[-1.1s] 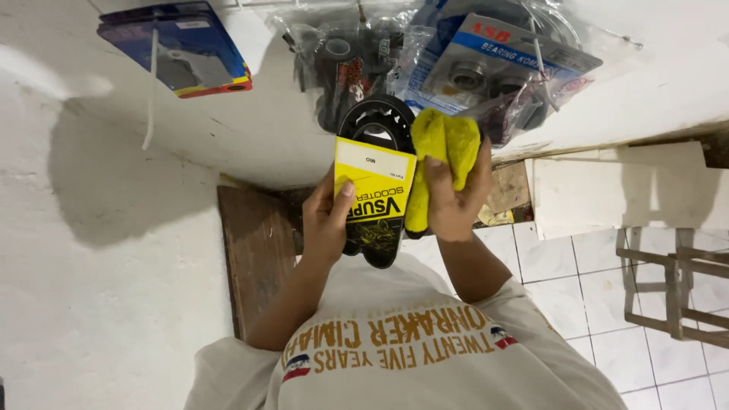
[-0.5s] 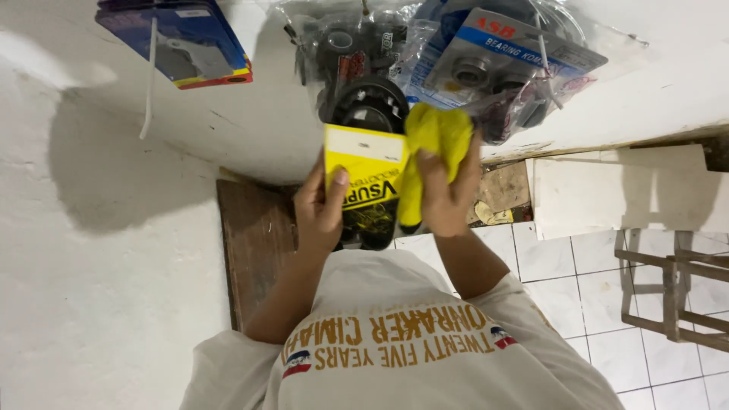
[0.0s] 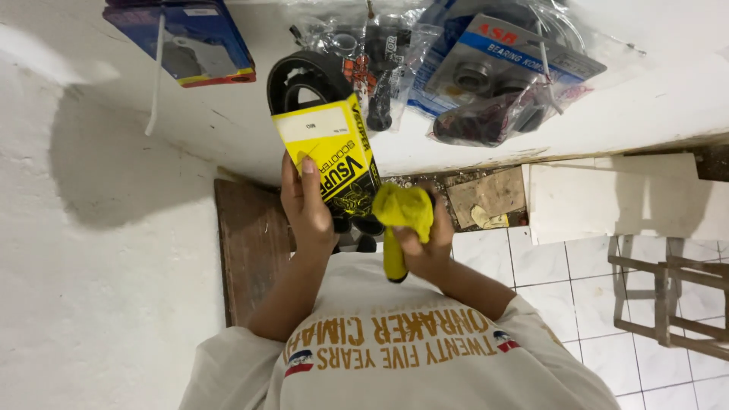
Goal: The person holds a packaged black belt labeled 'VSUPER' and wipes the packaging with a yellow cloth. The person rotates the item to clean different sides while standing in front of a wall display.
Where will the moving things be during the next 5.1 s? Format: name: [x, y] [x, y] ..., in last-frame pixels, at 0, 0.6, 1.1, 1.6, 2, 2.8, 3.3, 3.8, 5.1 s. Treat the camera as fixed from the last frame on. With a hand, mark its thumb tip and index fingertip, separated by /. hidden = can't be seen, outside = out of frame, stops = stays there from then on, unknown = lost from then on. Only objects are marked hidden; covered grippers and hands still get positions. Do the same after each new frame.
black belt in yellow VSUPER sleeve: [327, 148] [323, 153] [354, 171] [376, 190] [339, 155] [327, 157] [322, 154] [338, 158] [345, 163]
yellow cloth: [402, 219] [391, 224] [410, 208] [444, 160] [397, 221] [380, 235] [374, 245] [435, 220] [390, 235]
left hand: [307, 163]/[309, 138] [302, 168]/[303, 144] [330, 180]/[334, 157] [350, 187]/[352, 161] [313, 161]/[322, 145] [302, 171]/[317, 151] [297, 170]/[315, 154] [310, 175]/[311, 150] [291, 168]/[323, 148]
right hand: [405, 223]/[425, 182] [387, 229]/[396, 197] [410, 218]/[444, 186] [440, 160]/[464, 130] [391, 226]/[399, 205] [366, 247]/[390, 230] [369, 244]/[383, 227] [432, 227]/[440, 197] [398, 239]/[383, 218]

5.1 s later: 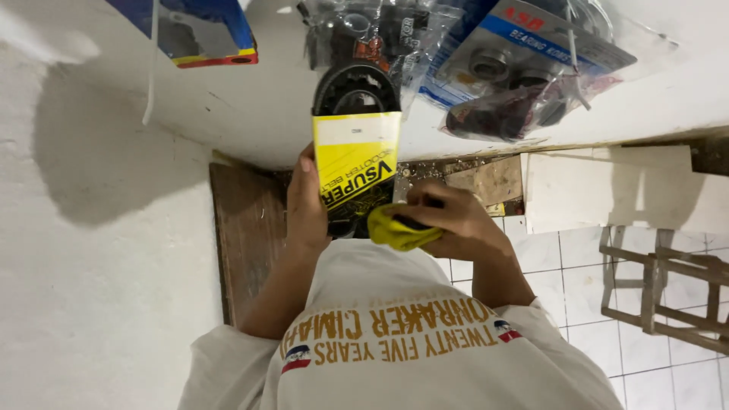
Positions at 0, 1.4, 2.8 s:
yellow cloth: [400, 229] [403, 153] [386, 198]
left hand: [301, 158]/[333, 138] [321, 161]/[339, 143] [294, 162]/[316, 140]
right hand: [408, 233]/[394, 212] [411, 161]/[427, 120] [399, 215]/[380, 188]

